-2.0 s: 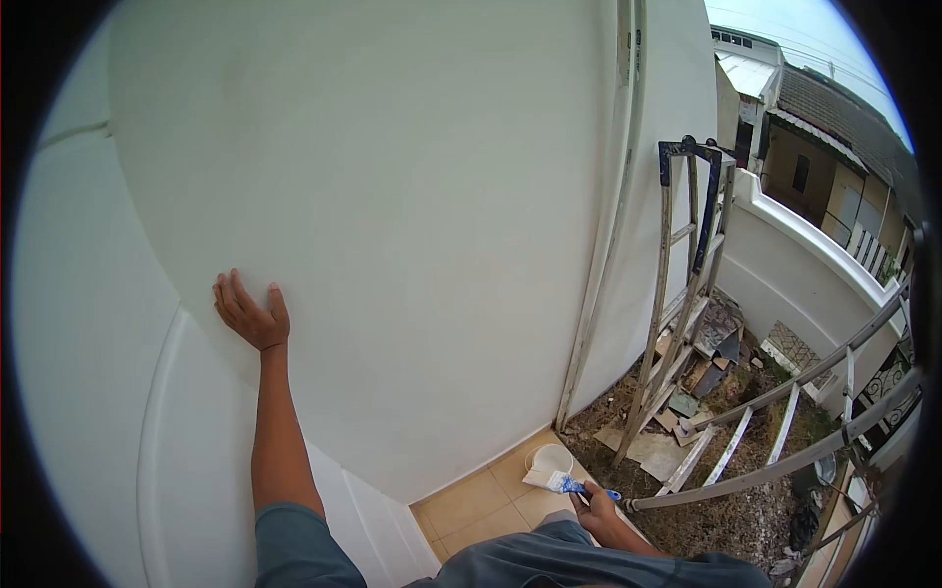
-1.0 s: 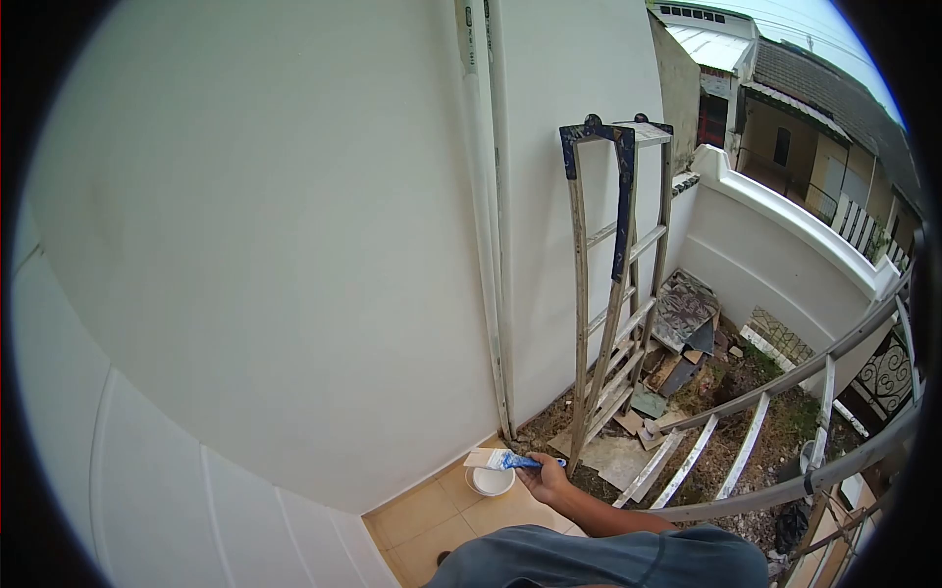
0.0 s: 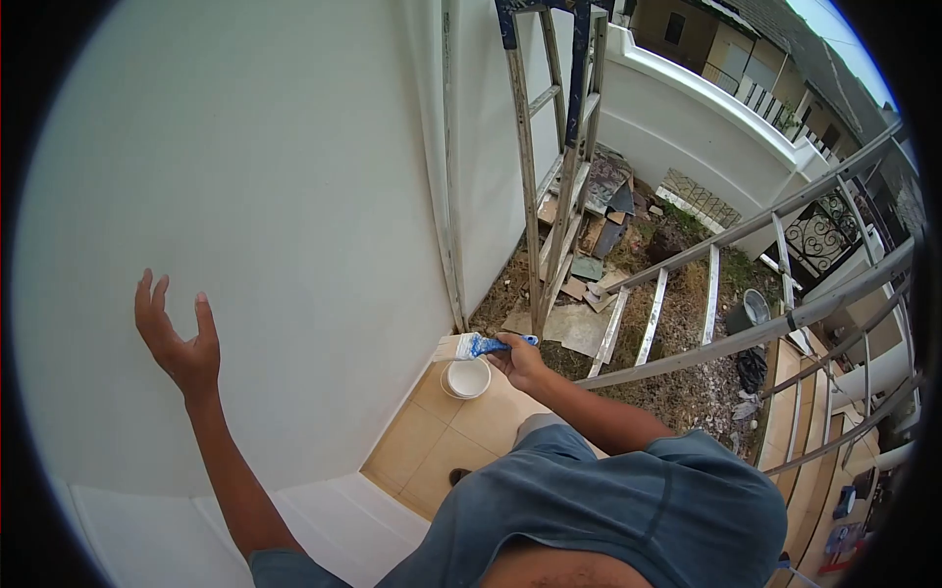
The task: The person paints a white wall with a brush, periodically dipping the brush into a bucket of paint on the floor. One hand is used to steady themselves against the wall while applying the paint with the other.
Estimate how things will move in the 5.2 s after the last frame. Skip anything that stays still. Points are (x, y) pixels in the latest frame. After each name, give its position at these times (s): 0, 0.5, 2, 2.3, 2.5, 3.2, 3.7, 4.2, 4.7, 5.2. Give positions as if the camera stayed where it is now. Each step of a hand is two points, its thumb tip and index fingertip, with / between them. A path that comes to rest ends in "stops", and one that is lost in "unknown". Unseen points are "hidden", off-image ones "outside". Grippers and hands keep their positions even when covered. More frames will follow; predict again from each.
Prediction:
paintbrush with blue handle: (483, 345) (463, 347) hidden hidden (490, 356) (309, 63) outside (200, 5) outside (204, 101)
right hand: (500, 333)/(495, 333) (464, 337)/(465, 340) unknown

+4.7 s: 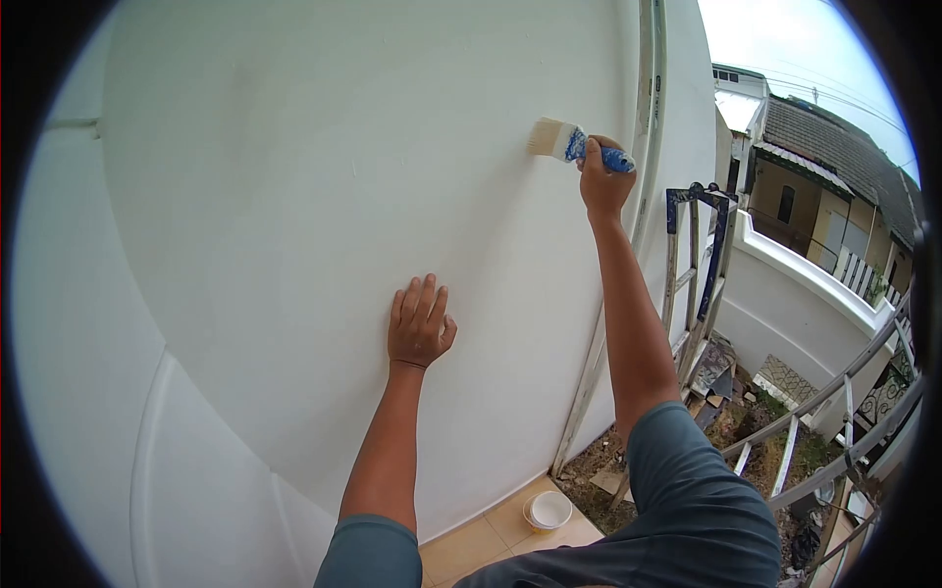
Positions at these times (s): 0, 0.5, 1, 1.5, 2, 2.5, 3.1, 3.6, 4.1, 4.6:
paintbrush with blue handle: (580, 147) (554, 204) (497, 227) (520, 258) (523, 290) (499, 288) (538, 274) (514, 290) (487, 309) (462, 284)
left hand: (443, 314)/(442, 288) (411, 334)/(402, 295) (382, 374)/(372, 293) (377, 380)/(374, 294) (379, 379)/(373, 293) (381, 381)/(373, 294) (328, 328)/(330, 302) (313, 316)/(319, 280) stops
right hand: (580, 140)/(575, 138) (563, 203)/(557, 200) (511, 245)/(506, 241) (530, 274)/(528, 270) (530, 309)/(529, 301) (516, 297)/(512, 295) (534, 282)/(531, 278) (520, 307)/(516, 300) (503, 322)/(498, 318) (487, 296)/(478, 293)

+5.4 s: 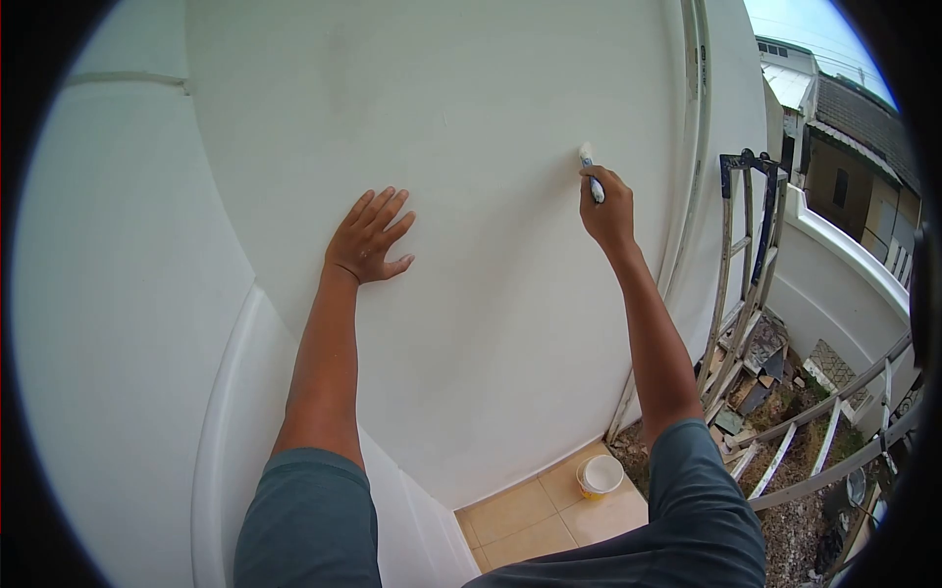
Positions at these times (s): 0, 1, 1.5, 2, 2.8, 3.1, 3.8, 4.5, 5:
paintbrush with blue handle: (590, 171) (551, 199) (593, 202) (626, 202) (512, 219) (596, 187) (554, 210) (509, 250) (518, 249)
right hand: (590, 179)/(589, 173) (552, 213)/(551, 209) (590, 216)/(587, 209) (614, 212)/(613, 205) (538, 225)/(531, 222) (582, 207)/(577, 199) (560, 223)/(557, 217) (533, 251)/(527, 246) (536, 259)/(533, 255)

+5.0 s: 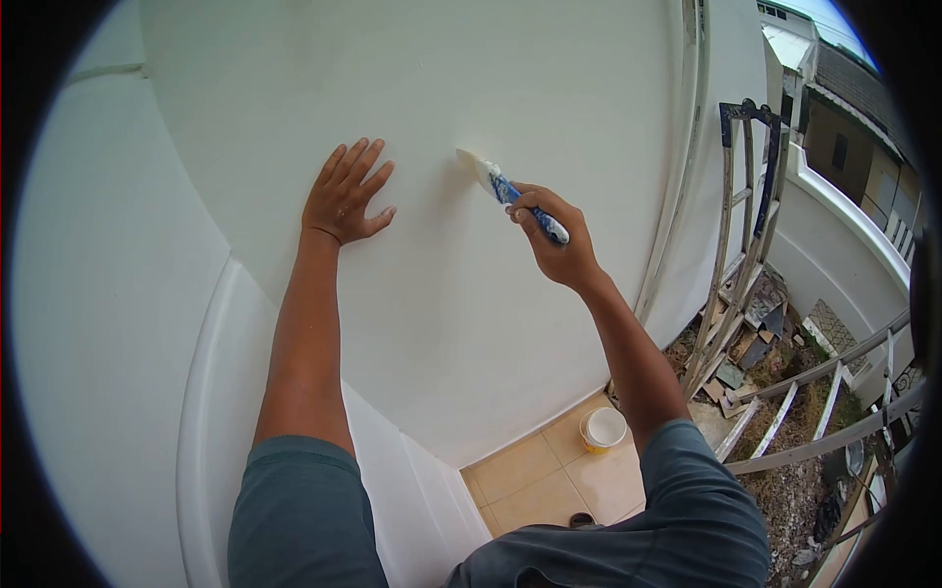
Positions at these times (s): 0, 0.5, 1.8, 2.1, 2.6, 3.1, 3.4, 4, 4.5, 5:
paintbrush with blue handle: (508, 193) (572, 178) (516, 207) (624, 178) (626, 174) (596, 129) (485, 162) (510, 168) (494, 212) (534, 213)
right hand: (528, 203)/(524, 199) (580, 199)/(578, 194) (551, 212)/(543, 209) (610, 185)/(609, 184) (619, 175)/(617, 176) (594, 133)/(595, 128) (510, 170)/(506, 164) (540, 172)/(533, 167) (522, 218)/(517, 214) (551, 234)/(546, 229)

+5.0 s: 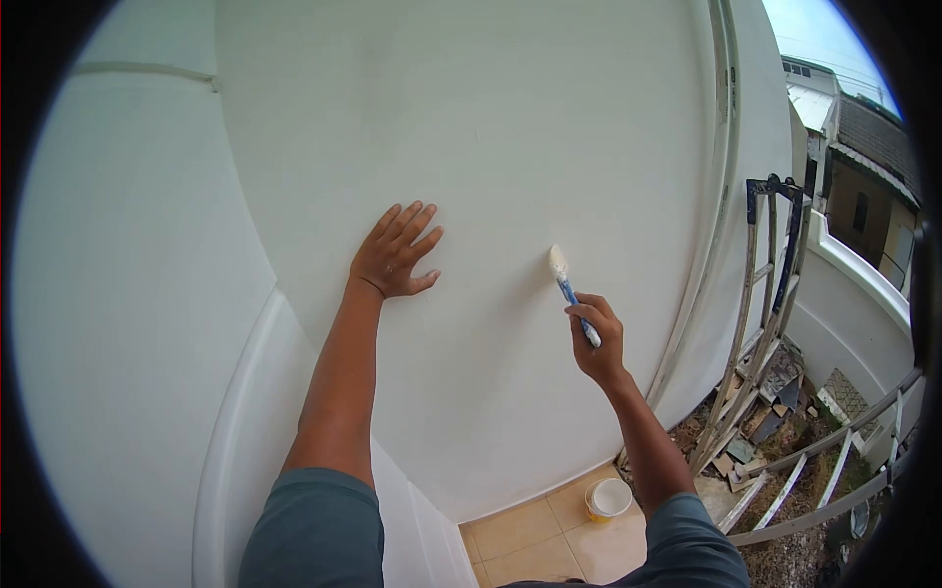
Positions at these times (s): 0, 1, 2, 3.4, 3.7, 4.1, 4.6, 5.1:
paintbrush with blue handle: (568, 291) (647, 234) (660, 170) (546, 314) (632, 289) (625, 290) (587, 292) (548, 288)
right hand: (581, 312)/(578, 307) (642, 249)/(642, 245) (644, 171)/(643, 165) (571, 327)/(569, 319) (620, 310)/(618, 303) (625, 304)/(623, 298) (602, 314)/(598, 308) (571, 307)/(567, 303)

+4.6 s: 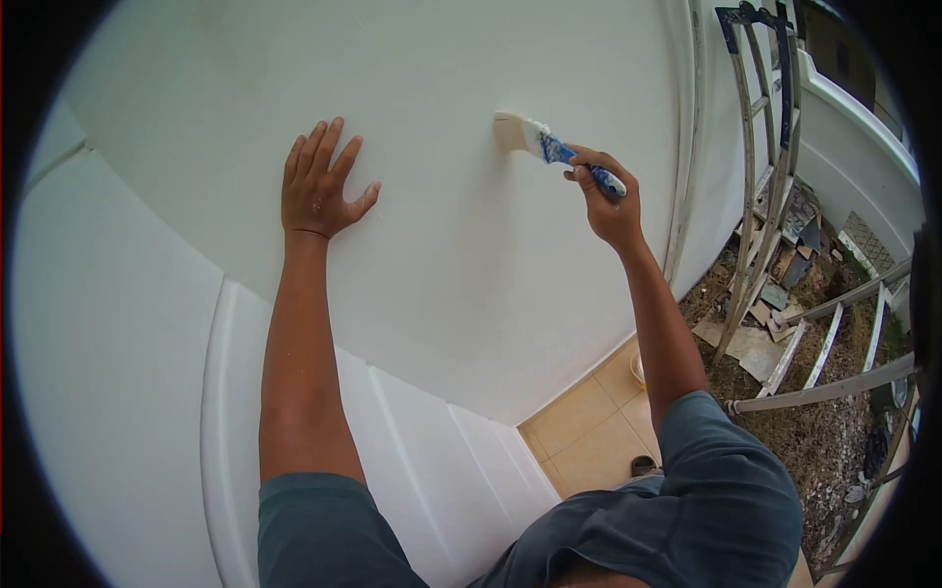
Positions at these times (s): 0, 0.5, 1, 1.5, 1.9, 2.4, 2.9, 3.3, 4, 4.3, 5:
paintbrush with blue handle: (556, 150) (503, 158) (488, 191) (466, 219) (600, 140) (682, 171) (564, 193) (552, 217) (531, 237) (575, 148) (481, 203)
right hand: (583, 171)/(576, 165) (540, 172)/(532, 169) (529, 192)/(517, 193) (511, 227)/(499, 226) (595, 175)/(590, 166) (653, 164)/(650, 158) (572, 207)/(566, 207) (583, 204)/(570, 199) (560, 215)/(544, 219) (599, 159)/(592, 149) (517, 209)/(506, 199)

